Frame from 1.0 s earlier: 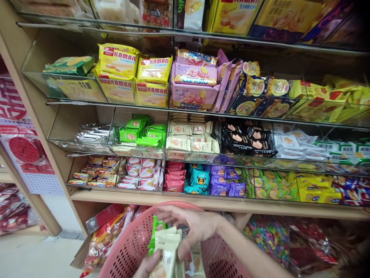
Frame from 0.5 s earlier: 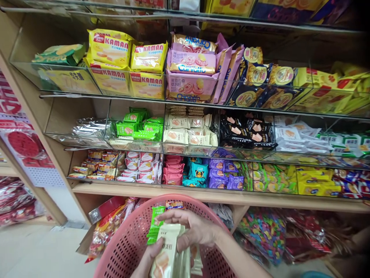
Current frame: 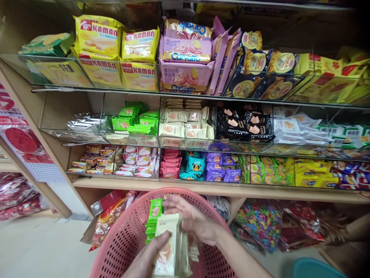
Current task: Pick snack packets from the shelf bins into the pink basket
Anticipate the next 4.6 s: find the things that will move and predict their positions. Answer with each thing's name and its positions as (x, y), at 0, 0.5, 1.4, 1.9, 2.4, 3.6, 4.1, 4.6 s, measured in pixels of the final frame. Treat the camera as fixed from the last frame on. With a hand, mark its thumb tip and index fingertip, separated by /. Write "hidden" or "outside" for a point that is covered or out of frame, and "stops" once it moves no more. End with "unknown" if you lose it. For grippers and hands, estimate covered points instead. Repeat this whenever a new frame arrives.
stack of cream snack packets: (179, 226) (192, 214) (205, 228) (195, 227) (192, 227) stops
right hand: (182, 224)/(168, 199) (197, 208)/(192, 195) (204, 218)/(199, 218) (192, 218)/(194, 220) (190, 218)/(193, 223) (192, 206)/(182, 223) (191, 206)/(184, 223) (205, 238)/(202, 242)

